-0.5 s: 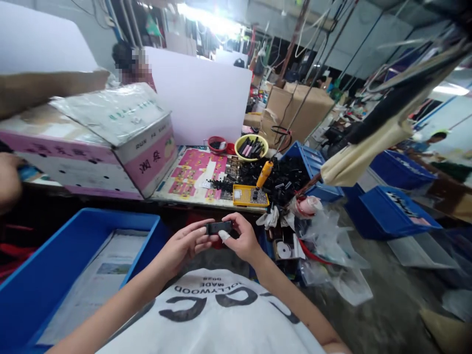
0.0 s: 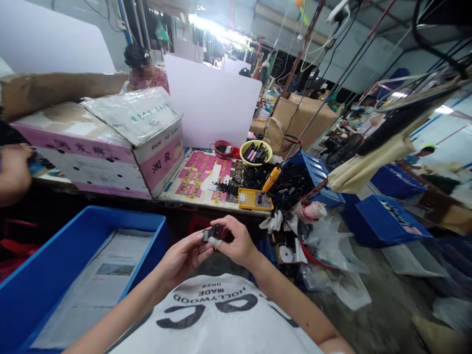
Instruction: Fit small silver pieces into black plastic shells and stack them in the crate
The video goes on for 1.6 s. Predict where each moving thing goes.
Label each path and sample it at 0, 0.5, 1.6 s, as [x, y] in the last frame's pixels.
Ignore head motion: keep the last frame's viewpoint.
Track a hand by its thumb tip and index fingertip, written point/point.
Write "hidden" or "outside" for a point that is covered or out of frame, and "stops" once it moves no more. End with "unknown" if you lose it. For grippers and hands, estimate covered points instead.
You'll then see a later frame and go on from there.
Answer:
small black plastic shell: [212, 234] [195, 237] hidden
pink and white cardboard box: [109, 144] [109, 144] [115, 135]
left hand: [203, 237]/[211, 230] [186, 247]/[195, 241] [167, 142]/[163, 136]
right hand: [215, 242]/[210, 225] [193, 241]/[192, 224] [233, 209]/[231, 210]

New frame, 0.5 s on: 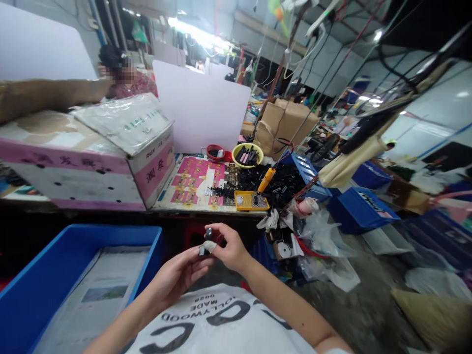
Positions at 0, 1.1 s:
pink and white cardboard box: [96, 155] [101, 144]
left hand: [200, 252]/[207, 245] [165, 149]/[159, 143]
right hand: [208, 244]/[205, 228] [232, 212]/[230, 213]

